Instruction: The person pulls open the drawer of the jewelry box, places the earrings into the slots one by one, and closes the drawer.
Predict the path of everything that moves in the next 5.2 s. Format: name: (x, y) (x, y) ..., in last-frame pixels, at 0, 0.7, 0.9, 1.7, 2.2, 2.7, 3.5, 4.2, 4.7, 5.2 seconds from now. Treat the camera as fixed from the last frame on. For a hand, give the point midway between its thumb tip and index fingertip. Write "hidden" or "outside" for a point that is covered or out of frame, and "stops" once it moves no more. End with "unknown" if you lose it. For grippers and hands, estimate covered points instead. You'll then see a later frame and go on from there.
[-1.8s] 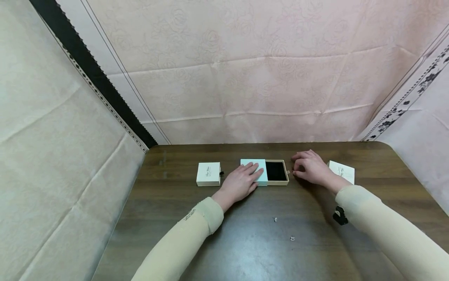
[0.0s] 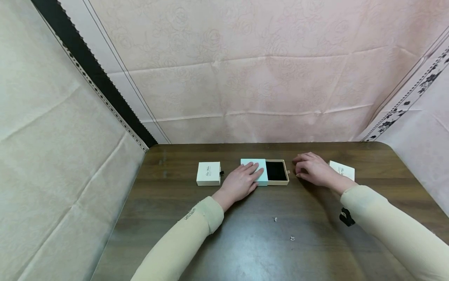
small stud earring: hidden (289, 166) (283, 166) (271, 170) stops
right hand: (297, 175) (289, 166) (283, 167) (271, 169) (270, 169) (270, 169) (270, 168) (277, 171) (282, 184) (284, 199)

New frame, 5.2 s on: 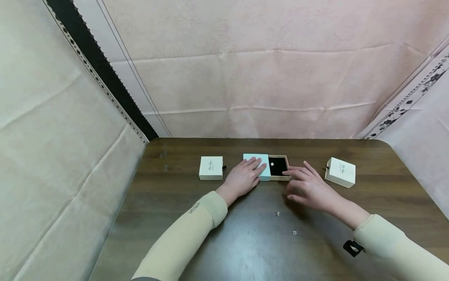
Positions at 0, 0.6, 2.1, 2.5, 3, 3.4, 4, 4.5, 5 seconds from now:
right hand: (287, 195) (283, 208) (277, 214) (275, 214) (277, 213) (277, 212) (275, 211) (278, 205) (283, 186)

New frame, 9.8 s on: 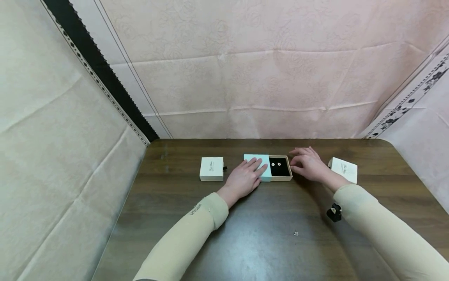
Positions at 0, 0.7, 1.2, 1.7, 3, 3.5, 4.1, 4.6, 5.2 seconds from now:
light blue jewelry box with sliding drawer: (267, 168) (264, 167) (261, 168) stops
right hand: (290, 167) (284, 168) (278, 168) (276, 168) (271, 168) (272, 168) (288, 168) (309, 165) (331, 167)

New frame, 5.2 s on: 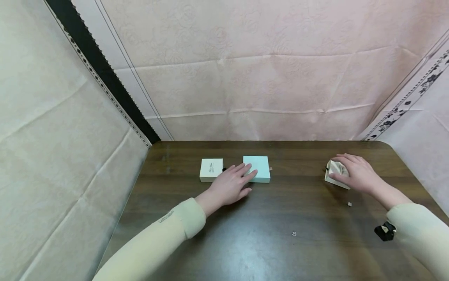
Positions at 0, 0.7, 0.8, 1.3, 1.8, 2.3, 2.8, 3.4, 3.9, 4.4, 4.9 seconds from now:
white jewelry box with black pull tab: (338, 174) (339, 173) (339, 173) (337, 173) (333, 172) (331, 172) (327, 173) (318, 175) stops
left hand: (253, 180) (250, 185) (251, 186) (251, 192) (245, 198) (243, 201) unknown
right hand: (329, 168) (332, 171) (331, 170) (327, 169) (322, 169) (321, 169) (318, 174) (310, 179) (306, 180) (310, 179) (313, 175)

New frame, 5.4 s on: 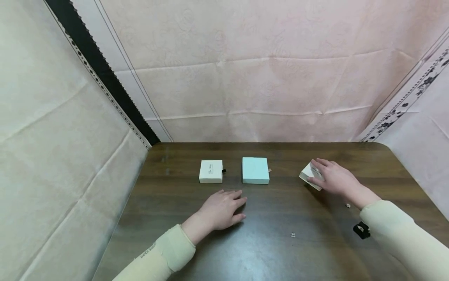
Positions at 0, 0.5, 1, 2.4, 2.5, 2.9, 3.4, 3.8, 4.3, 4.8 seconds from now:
white jewelry box with black pull tab: (314, 175) (313, 175) (310, 175) (314, 176) (313, 175) (311, 175) (308, 175) (305, 176) (301, 180) (300, 176)
right hand: (308, 171) (307, 173) (303, 175) (307, 175) (305, 175) (302, 174) (302, 177) (302, 179) (299, 185) (300, 182)

